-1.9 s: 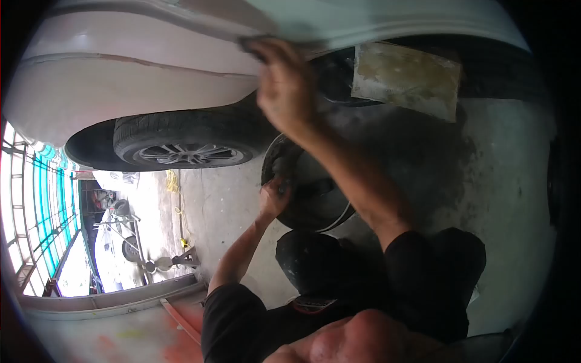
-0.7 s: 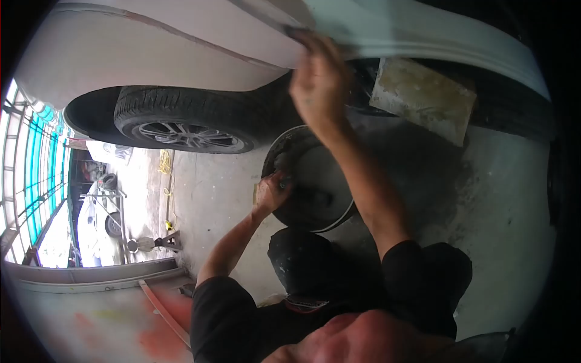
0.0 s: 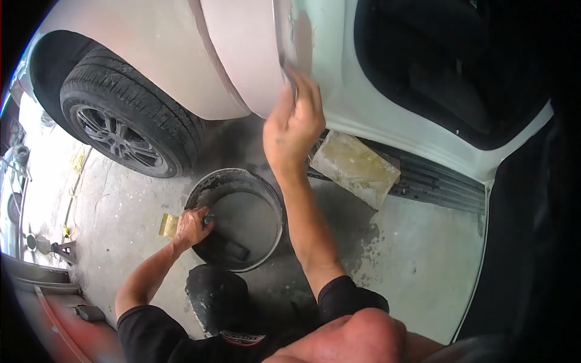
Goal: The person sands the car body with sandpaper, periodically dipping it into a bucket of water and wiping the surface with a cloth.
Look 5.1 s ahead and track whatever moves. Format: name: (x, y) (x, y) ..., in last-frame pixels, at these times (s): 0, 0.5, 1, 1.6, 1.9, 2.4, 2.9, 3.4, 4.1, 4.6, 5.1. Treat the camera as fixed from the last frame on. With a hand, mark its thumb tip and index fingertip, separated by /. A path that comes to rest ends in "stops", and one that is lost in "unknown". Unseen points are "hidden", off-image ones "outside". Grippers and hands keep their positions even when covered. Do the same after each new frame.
folded gray sandpaper: (289, 74) (298, 114) (289, 60) (286, 39) (294, 117) (324, 131) (294, 98) (297, 106) (323, 129) (304, 120) (316, 128)
right hand: (288, 87)/(291, 67) (301, 115)/(299, 99) (287, 87)/(290, 63) (284, 79)/(290, 56) (297, 127)/(300, 112) (308, 133)/(312, 120) (288, 119)/(296, 104) (288, 124)/(297, 108) (319, 136)/(319, 124) (306, 130)/(308, 119) (300, 129)/(302, 118)

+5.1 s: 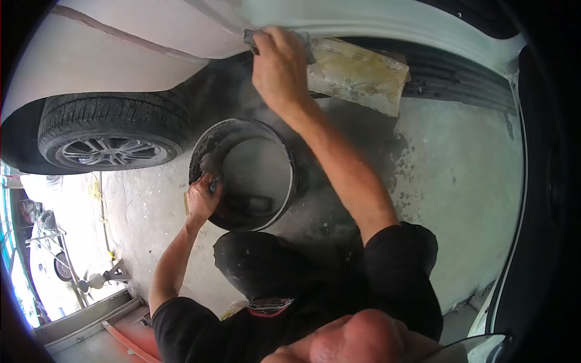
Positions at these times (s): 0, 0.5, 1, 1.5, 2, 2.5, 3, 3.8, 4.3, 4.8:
folded gray sandpaper: (277, 42) (323, 46) (325, 47) (305, 44) (314, 42) (322, 40) (330, 38) (300, 38) (310, 42) (320, 46)
right hand: (258, 50)/(253, 37) (302, 55)/(290, 34) (274, 45)/(271, 36) (282, 42)/(276, 35) (271, 45)/(266, 37) (252, 46)/(250, 36) (298, 46)/(295, 34) (269, 49)/(267, 41) (257, 49)/(256, 39) (276, 48)/(276, 38)

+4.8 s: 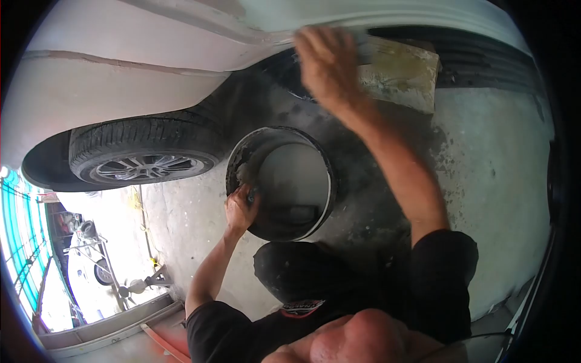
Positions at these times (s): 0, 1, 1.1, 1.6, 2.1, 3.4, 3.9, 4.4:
folded gray sandpaper: (340, 44) (194, 18) (181, 14) (215, 27) hidden (355, 91) (360, 116) (344, 135)
teal wiping cloth: (251, 197) (253, 197) (253, 198) (252, 199) hidden hidden (309, 36) (308, 181)
left hand: (256, 194)/(252, 191) (257, 194)/(252, 188) (257, 196)/(251, 190) (257, 195)/(251, 188) (274, 208)/(267, 191) unknown
right hand: (295, 52)/(292, 41) (214, 44)/(197, 19) (195, 43)/(182, 20) (215, 51)/(203, 28) (130, 22)/(122, 11) (356, 95)/(352, 81) (365, 105)/(361, 95) (352, 122)/(349, 112)

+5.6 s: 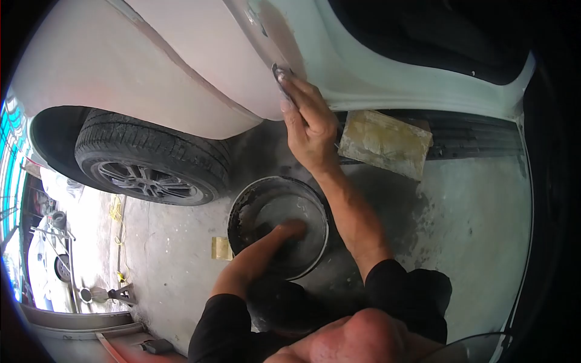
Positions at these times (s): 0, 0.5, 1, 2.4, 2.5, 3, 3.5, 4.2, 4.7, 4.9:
folded gray sandpaper: (281, 80) (293, 92) (267, 58) (242, 12) (268, 60) (307, 112) (361, 119) (319, 114) (357, 120) (353, 115)
left hand: (298, 238)/(299, 234) (298, 238)/(298, 234) (300, 238)/(304, 228) (304, 234)/(306, 226) (306, 231)/(308, 222) (303, 236)/(304, 227) (301, 235)/(302, 225) (305, 232)/(308, 223) stops
right hand: (289, 102)/(283, 75) (299, 103)/(292, 83) (280, 78)/(269, 54) (257, 38)/(247, 11) (272, 75)/(263, 48) (314, 125)/(309, 110) (336, 121)/(333, 111) (313, 119)/(312, 107) (321, 123)/(318, 113) (323, 120)/(319, 112)

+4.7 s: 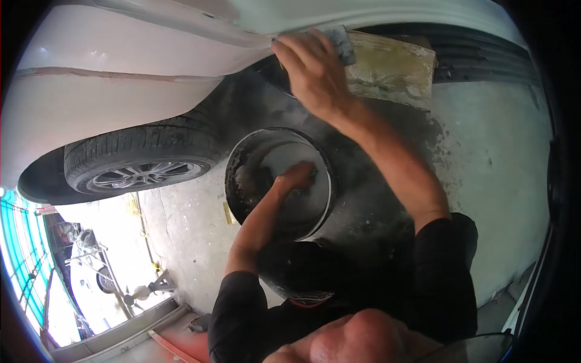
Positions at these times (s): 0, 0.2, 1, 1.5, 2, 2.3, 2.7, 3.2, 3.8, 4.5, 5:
folded gray sandpaper: (327, 45) (320, 41) (279, 43) (321, 48) (325, 40) (326, 41) (302, 42) (323, 45) (319, 41) (294, 43) (335, 35)
right hand: (280, 60)/(271, 51) (281, 57)/(271, 49) (265, 60)/(251, 44) (280, 59)/(261, 47) (287, 58)/(273, 49) (286, 58)/(276, 49) (278, 59)/(264, 47) (294, 54)/(278, 42) (287, 60)/(270, 45) (264, 59)/(247, 46) (294, 56)/(290, 42)

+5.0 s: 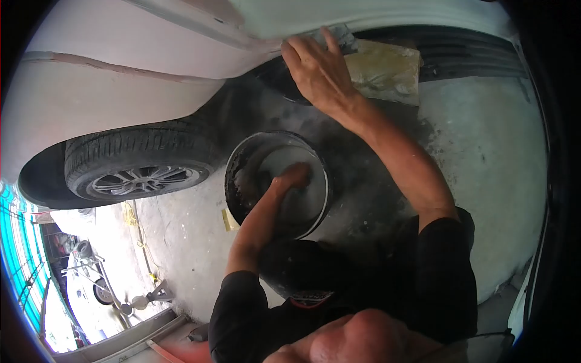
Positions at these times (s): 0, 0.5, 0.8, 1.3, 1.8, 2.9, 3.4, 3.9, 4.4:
folded gray sandpaper: (327, 40) (318, 46) (312, 46) (326, 41) (309, 46) (222, 31) (154, 3) (190, 27) (296, 59)
left hand: (307, 183)/(308, 171) (307, 185)/(308, 173) (307, 186)/(308, 173) (305, 184)/(307, 170) (307, 182)/(308, 170) (308, 183)/(310, 170) (308, 186)/(312, 170) (307, 178)/(308, 167) (288, 180)/(285, 160)
right hand: (291, 60)/(287, 47) (282, 62)/(267, 49) (280, 63)/(264, 49) (294, 61)/(287, 49) (291, 59)/(279, 48) (233, 57)/(215, 34) (182, 37)/(162, 18) (202, 41)/(186, 23) (270, 71)/(264, 53)

